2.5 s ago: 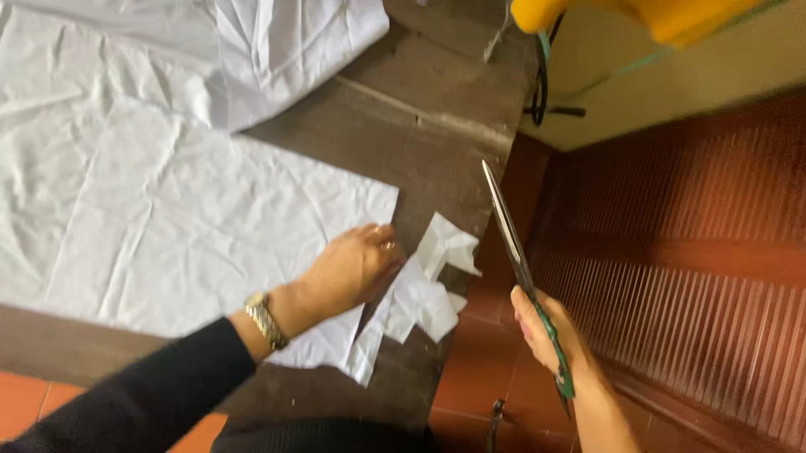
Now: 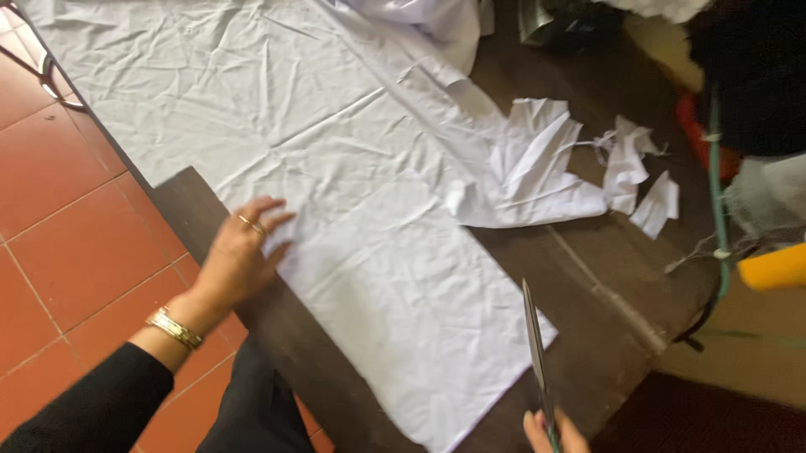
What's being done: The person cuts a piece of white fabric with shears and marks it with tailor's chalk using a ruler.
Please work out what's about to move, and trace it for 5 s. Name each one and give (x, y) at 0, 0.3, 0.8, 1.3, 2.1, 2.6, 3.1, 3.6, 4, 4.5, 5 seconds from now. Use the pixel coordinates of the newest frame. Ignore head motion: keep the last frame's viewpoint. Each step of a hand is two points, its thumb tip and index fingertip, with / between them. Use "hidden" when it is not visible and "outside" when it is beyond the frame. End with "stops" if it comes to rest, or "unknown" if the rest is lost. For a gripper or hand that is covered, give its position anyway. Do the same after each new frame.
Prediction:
green-handled shears: (545, 396) (466, 359) (347, 433) outside outside outside outside outside outside outside outside
left hand: (289, 243)/(291, 214) (273, 150)/(287, 134) (275, 132)/(292, 127) (353, 249)/(367, 247) (393, 420)/(394, 434) (424, 431)/(429, 446) (422, 432)/(425, 450) (424, 434)/(425, 447) (422, 433)/(423, 445) (418, 429)/(422, 444) (420, 427)/(420, 438)
right hand: (527, 419)/(533, 425) (444, 367)/(452, 386) (328, 436)/(343, 446) outside outside outside outside outside outside outside outside

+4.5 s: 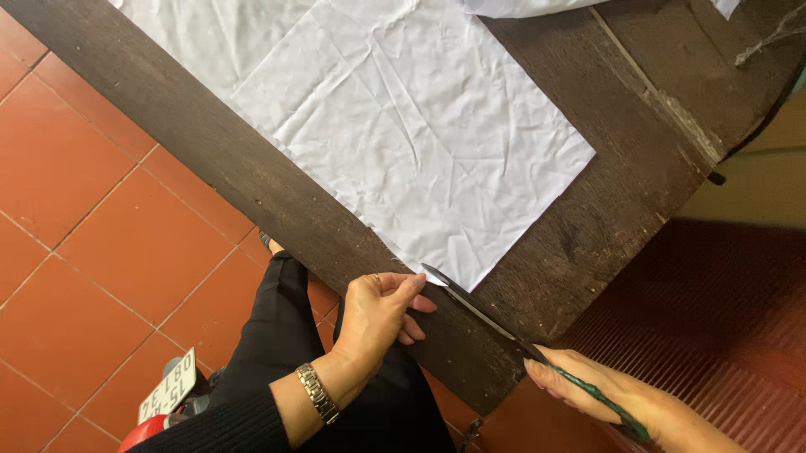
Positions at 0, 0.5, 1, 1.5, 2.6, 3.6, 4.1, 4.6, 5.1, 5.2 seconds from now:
green-handled shears: (526, 349) (523, 346) (517, 341) (510, 341) (488, 319) (473, 309) (462, 299) (440, 282) (435, 271) (430, 265)
thin white fabric strip: (433, 279) (433, 279) (429, 279) (427, 280) (409, 267) (403, 262) (404, 263) (397, 258) (394, 257) (391, 254)
right hand: (531, 368)/(547, 391) (526, 364)/(546, 386) (522, 362)/(534, 382) (511, 358)/(530, 381) (484, 338)/(484, 358) (472, 324)/(492, 346) (466, 316)/(473, 345) (434, 303)/(424, 315) (436, 287)/(445, 317) (429, 281)/(440, 312)

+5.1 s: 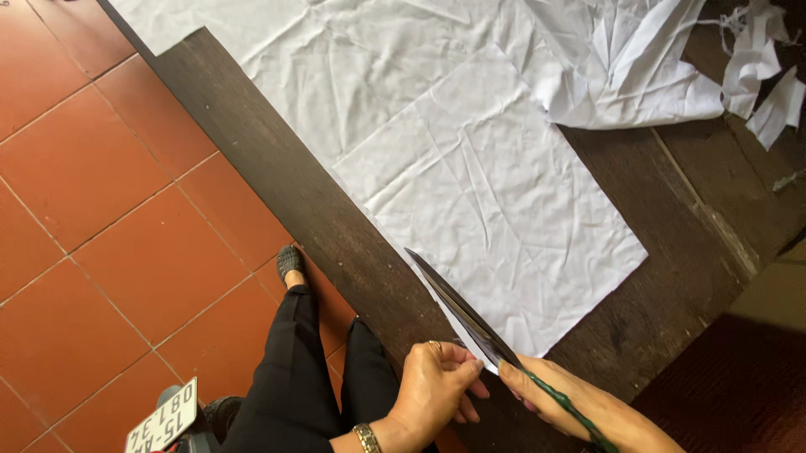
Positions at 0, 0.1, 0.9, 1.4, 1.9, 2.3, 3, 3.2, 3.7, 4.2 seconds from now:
green-handled shears: (499, 350) (493, 343) (467, 313) (464, 309) (446, 285) (435, 277) (428, 269) (481, 309) (462, 328) (260, 352)
thin white fabric strip: (461, 331) (457, 327) (445, 315) (435, 306) (430, 298) (429, 295) (421, 288) (401, 280) stops
left hand: (482, 361)/(480, 375) (480, 362)/(480, 374) (477, 367)/(479, 377) (480, 367)/(481, 376) (480, 366)/(482, 373) (481, 371)/(479, 376) (483, 374)/(480, 376) (457, 377)/(453, 381) (319, 86)/(314, 80) (280, 44)/(304, 46)
right hand: (503, 368)/(503, 397) (496, 361)/(497, 391) (468, 329)/(487, 368) (461, 322)/(482, 375) (448, 304)/(464, 337) (440, 301)/(452, 331) (436, 297)/(448, 324) (506, 354)/(481, 333) (464, 349)/(434, 366) (276, 381)/(202, 361)

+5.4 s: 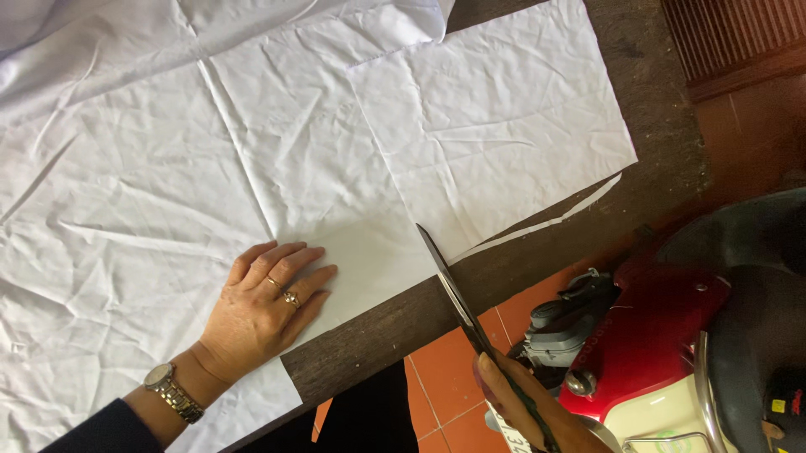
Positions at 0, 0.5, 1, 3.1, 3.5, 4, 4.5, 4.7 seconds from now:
green-handled shears: (479, 340) (475, 342) (458, 305) (434, 242) (418, 225) (407, 208) (405, 204) (423, 227)
left hand: (325, 289)/(333, 269) (323, 290)/(330, 270) (325, 293)/(332, 269) (329, 296)/(332, 275) (326, 295)/(330, 281) stops
right hand: (512, 412)/(481, 366) (511, 420)/(494, 359) (471, 384)/(458, 322) (431, 251)/(436, 299) (404, 235)/(419, 286) (401, 216)/(425, 264) (398, 213)/(420, 260) (434, 255)/(438, 287)

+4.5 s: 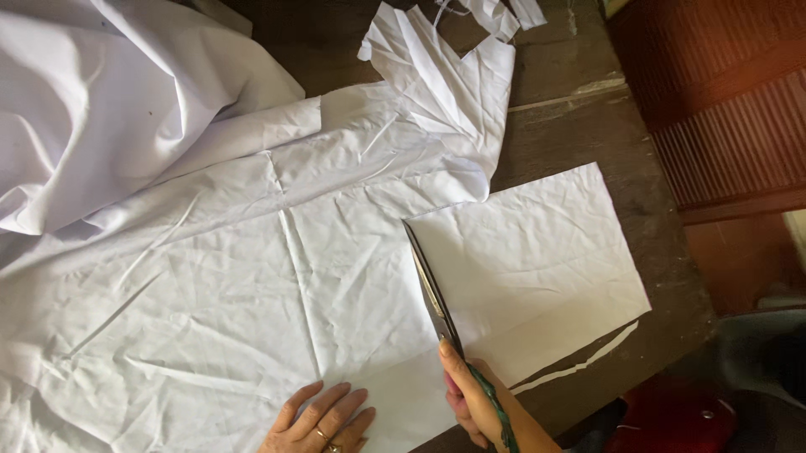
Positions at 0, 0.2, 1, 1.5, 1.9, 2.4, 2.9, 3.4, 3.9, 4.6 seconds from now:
green-handled shears: (447, 332) (459, 352) (670, 202) (660, 199) (640, 192) (640, 192) (639, 182) (641, 160) (645, 181) (644, 177)
rectangular white fabric piece: (531, 277) (531, 277) (531, 277) (531, 277) (531, 277) (545, 281) (536, 286) (549, 282) stops
thin white fabric strip: (579, 366) (579, 366) (629, 360) (683, 315) hidden hidden hidden hidden hidden hidden
left hand: (364, 430)/(369, 411) (365, 426)/(371, 411) (552, 397)/(550, 369) (636, 266)/(627, 270) outside (585, 305)/(567, 252) (585, 320)/(563, 270) (446, 213)/(437, 203) (509, 94)/(493, 102) (492, 84)/(493, 39)
right hand: (441, 342)/(458, 389) (470, 383)/(472, 415) (651, 214)/(667, 207) (641, 211)/(656, 195) (625, 216)/(646, 198) (626, 218)/(650, 197) (637, 207)/(638, 189) (633, 179)/(641, 160) (636, 202)/(651, 181) (640, 203)/(654, 180)

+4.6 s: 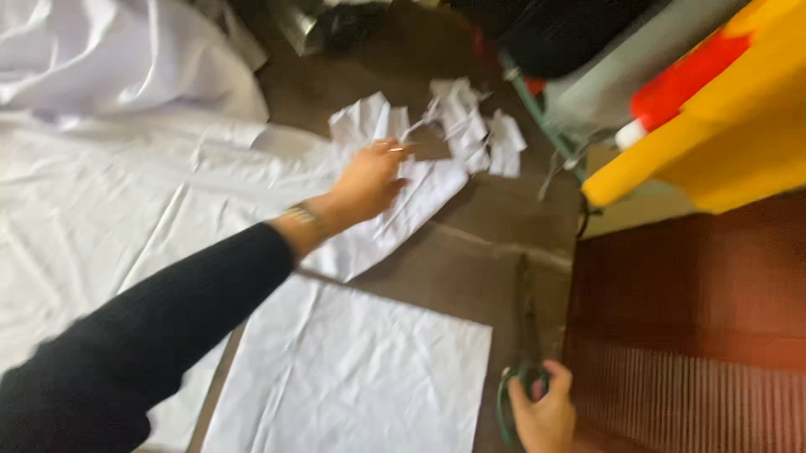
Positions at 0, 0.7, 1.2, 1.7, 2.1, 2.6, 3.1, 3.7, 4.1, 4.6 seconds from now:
rectangular white fabric piece: (353, 384) (354, 384) (359, 384) (361, 367) (356, 369) (355, 372) (151, 288) outside outside outside
left hand: (401, 183)/(417, 149) (211, 421)/(205, 407) (232, 415)/(208, 401) (229, 419)/(212, 418) (198, 435)/(217, 409) outside/(216, 428) outside outside outside outside
right hand: (511, 379)/(545, 368) (505, 412)/(519, 402) outside/(480, 452) (461, 448)/outside outside/(483, 436) outside (305, 338)/(302, 330) outside/(285, 451) (70, 395)/(80, 382) outside

